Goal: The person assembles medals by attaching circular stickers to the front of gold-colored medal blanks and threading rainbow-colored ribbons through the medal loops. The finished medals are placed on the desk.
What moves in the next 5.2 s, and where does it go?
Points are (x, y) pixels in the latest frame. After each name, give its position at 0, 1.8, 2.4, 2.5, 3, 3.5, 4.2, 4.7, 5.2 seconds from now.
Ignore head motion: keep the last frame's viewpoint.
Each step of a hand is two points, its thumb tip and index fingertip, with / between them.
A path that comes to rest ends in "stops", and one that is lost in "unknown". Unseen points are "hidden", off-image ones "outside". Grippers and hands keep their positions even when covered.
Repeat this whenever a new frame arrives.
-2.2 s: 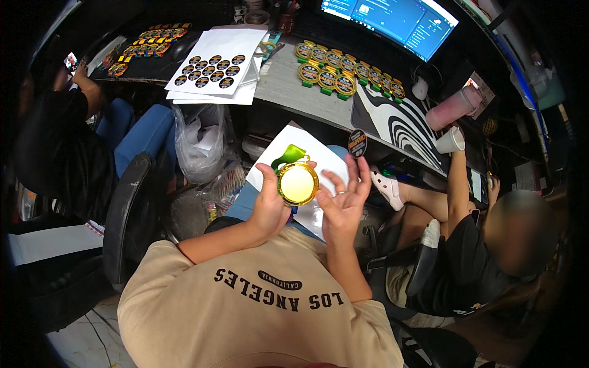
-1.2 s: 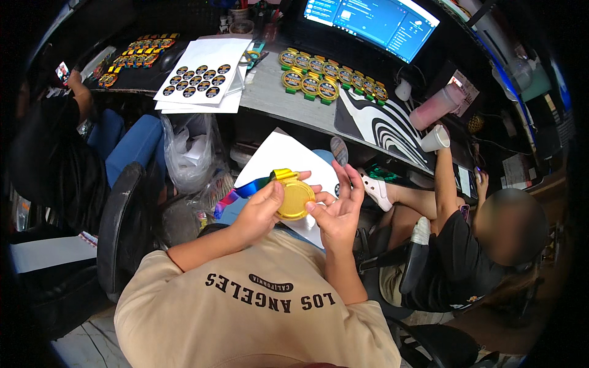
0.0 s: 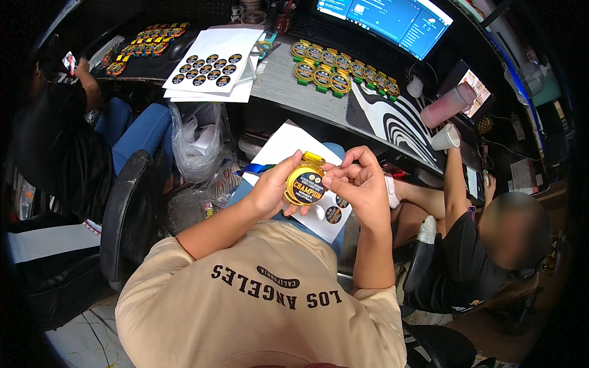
gold medal with rainbow ribbon: (305, 185) (309, 191) (308, 186) (307, 185) (305, 179) (306, 184) (307, 182) (307, 197) (307, 204)
round black champion sticker: (308, 188) (309, 192) (307, 188) (307, 186) (305, 180) (307, 185) (308, 183) (308, 199) (310, 204)
left hand: (296, 150)/(328, 168) (300, 159)/(329, 177) (301, 159)/(327, 170) (298, 155)/(329, 166) (288, 150)/(325, 155) (284, 164)/(319, 155) (303, 197)/(316, 155) (304, 207)/(319, 174) (304, 210)/(323, 185)
right hand: (326, 179)/(345, 162) (325, 182)/(340, 176) (322, 177)/(336, 172) (326, 174)/(343, 168) (326, 188)/(334, 174) (311, 192)/(331, 178) (324, 193)/(335, 184) (318, 197)/(329, 190) (319, 200)/(330, 196)

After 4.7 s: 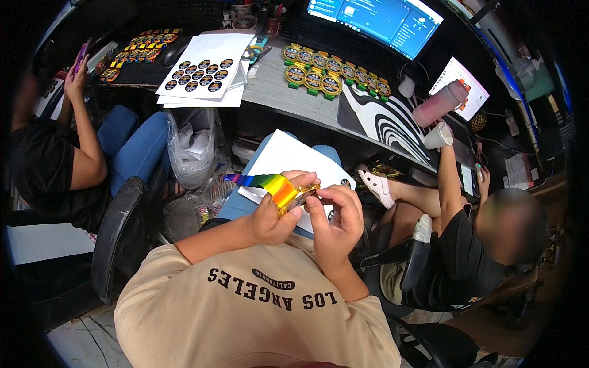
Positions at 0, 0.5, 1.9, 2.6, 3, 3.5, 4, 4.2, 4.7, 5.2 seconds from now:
round black champion sticker: (300, 201) (301, 206) (319, 208) (299, 194) (300, 194) (300, 194) (301, 194) (301, 196) (301, 196) (296, 188)
left hand: (296, 210)/(310, 176) (296, 213)/(314, 187) (270, 149)/(323, 168) (279, 154)/(326, 174) (279, 155)/(325, 173) (279, 156)/(326, 173) (280, 160)/(327, 175) (283, 164)/(325, 176) (282, 163)/(326, 175) (273, 152)/(324, 169)
right hand: (309, 199)/(321, 192) (310, 202)/(321, 198) (333, 212)/(337, 203) (318, 199)/(333, 182) (318, 198)/(332, 183) (318, 198)/(331, 184) (318, 198)/(330, 184) (318, 197)/(330, 185) (314, 197)/(326, 186) (301, 218)/(312, 191)

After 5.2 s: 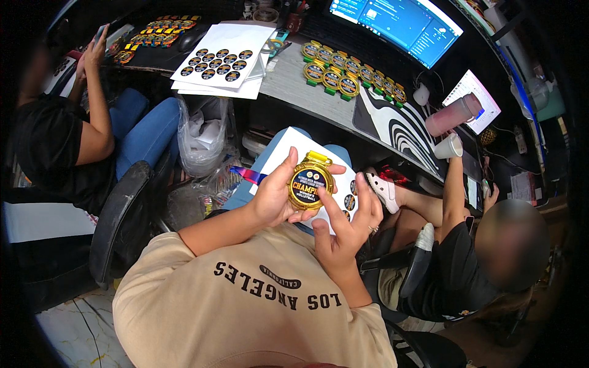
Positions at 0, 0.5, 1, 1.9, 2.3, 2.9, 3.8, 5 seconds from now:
gold medal with rainbow ribbon: (310, 186) (310, 179) (310, 178) (302, 168) (303, 169) (306, 174) (302, 167) (306, 199)
round black champion sticker: (309, 186) (310, 180) (309, 179) (301, 169) (302, 171) (305, 175) (301, 167) (304, 202)
left hand: (290, 147)/(339, 169) (288, 141)/(337, 163) (291, 142)/(334, 161) (287, 131)/(326, 156) (290, 132)/(327, 159) (293, 139)/(327, 164) (286, 131)/(324, 157) (314, 178)/(315, 202)
right hand: (312, 216)/(326, 190) (302, 217)/(309, 184) (299, 198)/(307, 173) (300, 202)/(303, 173) (305, 196)/(311, 166) (317, 187)/(317, 164) (305, 203)/(313, 177) (347, 165)/(296, 162)

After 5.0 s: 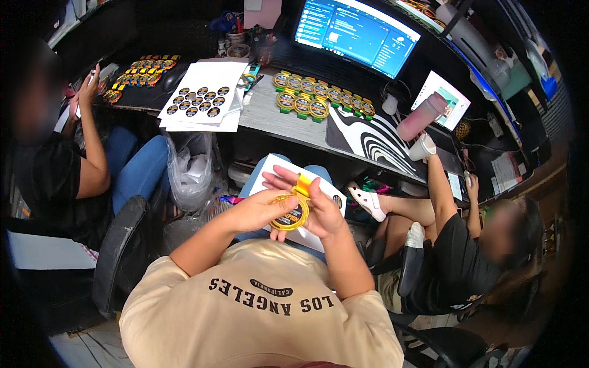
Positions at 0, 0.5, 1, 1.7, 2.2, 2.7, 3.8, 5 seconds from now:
gold medal with rainbow ribbon: (289, 213) (277, 232) (310, 203) (287, 210) (274, 207) (288, 193) (295, 202) (319, 189)
round black champion sticker: (288, 215) (273, 228) hidden hidden (274, 207) (288, 193) hidden (319, 190)
left hand: (294, 193)/(298, 215) (277, 229)/(290, 229) (356, 105)/(372, 123) (364, 83)/(379, 81) (360, 106)/(360, 81) (354, 122)/(361, 90) (331, 134)/(349, 122) (319, 180)/(333, 156)
right hand: (320, 177)/(276, 182) (414, 41)/(404, 49) (463, 15)/(447, 12) (324, 154)/(342, 147) (304, 176)/(301, 168) (299, 178)/(302, 166) (313, 188)/(308, 182) (333, 191)/(350, 163)

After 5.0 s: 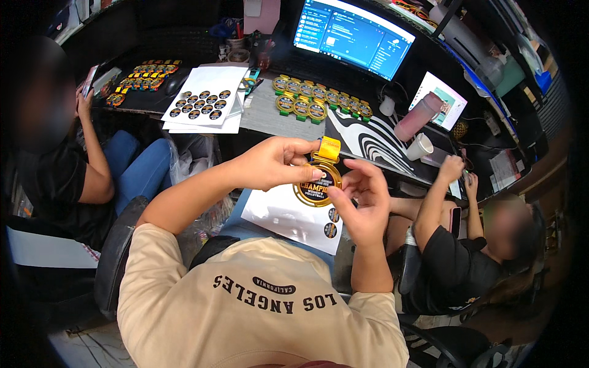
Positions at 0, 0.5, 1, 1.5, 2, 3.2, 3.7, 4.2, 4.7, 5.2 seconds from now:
gold medal with rainbow ribbon: (317, 183) (316, 165) (331, 142) (333, 118) stops
round black champion sticker: (317, 184) (316, 165) (331, 142) (333, 118) stops
white sheet with three stickers: (293, 208) (293, 208) (293, 208) (293, 208) (293, 208) (295, 207) (288, 176) (288, 185) (287, 210) (286, 195)
gold medal with rainbow ribbon: hidden hidden hidden hidden hidden hidden hidden hidden (318, 230) (294, 214)
left hand: (317, 177)/(330, 154) (307, 175)/(321, 155) (312, 148)/(317, 138) (340, 150)/(339, 134) (340, 147)/(336, 130) (260, 195)/(250, 177) (241, 177)/(244, 174) (244, 180)/(248, 176) (254, 199)/(251, 186) (298, 221)/(302, 207)
right hand: (331, 186)/(346, 160) (328, 159)/(339, 147) (336, 142)/(346, 138) (338, 121)/(343, 117) (335, 119)/(338, 115) (343, 198)/(347, 196) (292, 246)/(288, 239) (292, 231)/(287, 227) (336, 212)/(337, 204) (312, 177)/(312, 170)

